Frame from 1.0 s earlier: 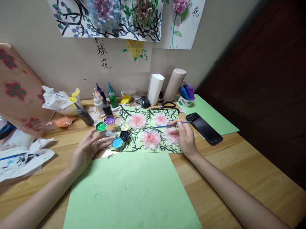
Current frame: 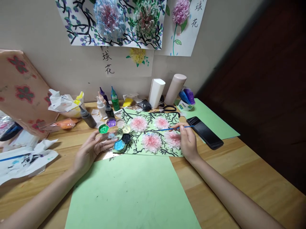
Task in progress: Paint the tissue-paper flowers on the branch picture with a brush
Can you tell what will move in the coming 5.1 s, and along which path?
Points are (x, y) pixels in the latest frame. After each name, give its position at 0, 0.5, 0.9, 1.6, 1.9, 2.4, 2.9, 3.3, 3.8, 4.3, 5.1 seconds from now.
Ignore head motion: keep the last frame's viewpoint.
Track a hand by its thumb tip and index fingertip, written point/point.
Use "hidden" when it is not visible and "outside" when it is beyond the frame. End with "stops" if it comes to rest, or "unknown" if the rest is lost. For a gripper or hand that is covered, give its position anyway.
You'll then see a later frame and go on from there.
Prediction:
blue paintbrush: (173, 128) (138, 134) (129, 142) (166, 111) (173, 116) (167, 119) (163, 122) (161, 124) (158, 125) (160, 123) (154, 127)
right hand: (183, 126)/(174, 129) (143, 132)/(133, 140) (130, 141)/(123, 148) (171, 106)/(160, 113) (180, 105)/(175, 112) (169, 113)/(165, 119) (165, 118)/(162, 125) (164, 119)/(160, 126) (162, 121)/(158, 127) (165, 119)/(158, 125) (160, 125)/(151, 130)

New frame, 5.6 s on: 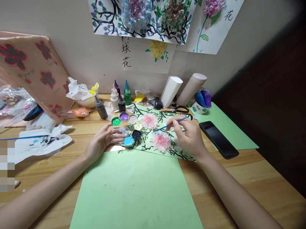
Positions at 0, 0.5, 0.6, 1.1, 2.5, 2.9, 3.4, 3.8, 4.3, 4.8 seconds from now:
blue paintbrush: (172, 124) (173, 124) (172, 124) (174, 123) (154, 139) (173, 126) (169, 127) (170, 127) (169, 131) (164, 135)
right hand: (173, 121)/(168, 128) (175, 120)/(169, 127) (175, 120)/(169, 127) (176, 120)/(171, 127) (162, 140)/(154, 141) (179, 122)/(173, 128) (172, 125)/(167, 130) (174, 125)/(169, 129) (174, 130)/(165, 135) (171, 133)/(163, 138)

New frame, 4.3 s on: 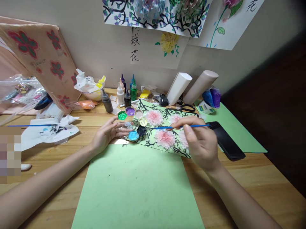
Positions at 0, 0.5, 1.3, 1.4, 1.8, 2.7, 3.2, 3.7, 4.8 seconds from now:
blue paintbrush: (177, 127) (171, 131) (176, 124) (177, 123) (176, 123) (183, 121) (170, 132) (160, 135) (177, 125)
right hand: (182, 126)/(172, 130) (179, 129)/(170, 133) (180, 120)/(175, 126) (182, 119)/(176, 125) (182, 120)/(176, 126) (186, 119)/(181, 124) (178, 129)/(168, 133) (170, 133)/(162, 135) (182, 120)/(178, 126)

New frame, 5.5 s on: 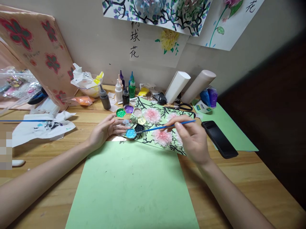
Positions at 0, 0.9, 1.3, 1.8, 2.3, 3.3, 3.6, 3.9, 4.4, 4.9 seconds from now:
blue paintbrush: (167, 127) (182, 118) (173, 121) (174, 120) (175, 120) (176, 122) (175, 123) (173, 126) (153, 137) (178, 122)
right hand: (175, 124)/(167, 127) (191, 113)/(181, 118) (181, 115)/(174, 121) (181, 115)/(174, 120) (183, 115)/(176, 121) (181, 120)/(177, 127) (180, 121)/(176, 127) (180, 127)/(170, 129) (163, 139)/(153, 138) (186, 118)/(180, 124)

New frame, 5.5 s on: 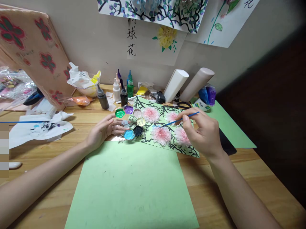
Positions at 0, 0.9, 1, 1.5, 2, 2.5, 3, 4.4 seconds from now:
blue paintbrush: (176, 121) (174, 122) (170, 123) (152, 137) (187, 119) (177, 120) (176, 121) (174, 121)
right hand: (183, 118)/(178, 124) (179, 119)/(174, 124) (178, 120)/(173, 125) (160, 141)/(149, 138) (193, 117)/(185, 124) (182, 118)/(176, 124) stops

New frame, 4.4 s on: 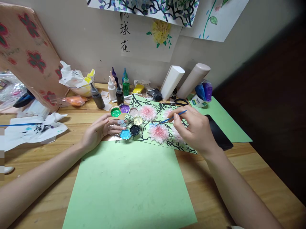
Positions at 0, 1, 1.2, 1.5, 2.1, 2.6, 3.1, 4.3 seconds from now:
blue paintbrush: (170, 118) (158, 128) (149, 135) (168, 124) (201, 129) (195, 129) (193, 129) (200, 130)
flower-shaped paint palette: (125, 122) (125, 121) (125, 121) (125, 121) (126, 120) (126, 121) (126, 120) (135, 127)
left hand: (111, 119)/(116, 118) (111, 119)/(117, 118) (111, 119)/(117, 118) (110, 119)/(115, 118) (110, 120)/(114, 117) (110, 119)/(115, 116) (110, 120)/(114, 115) (118, 125)/(123, 123)
right hand: (176, 116)/(170, 121) (167, 130)/(155, 129) (157, 137)/(147, 136) (181, 124)/(170, 124) (212, 129)/(204, 130) (206, 128)/(199, 129) (204, 128)/(198, 129) (210, 130)/(202, 131)

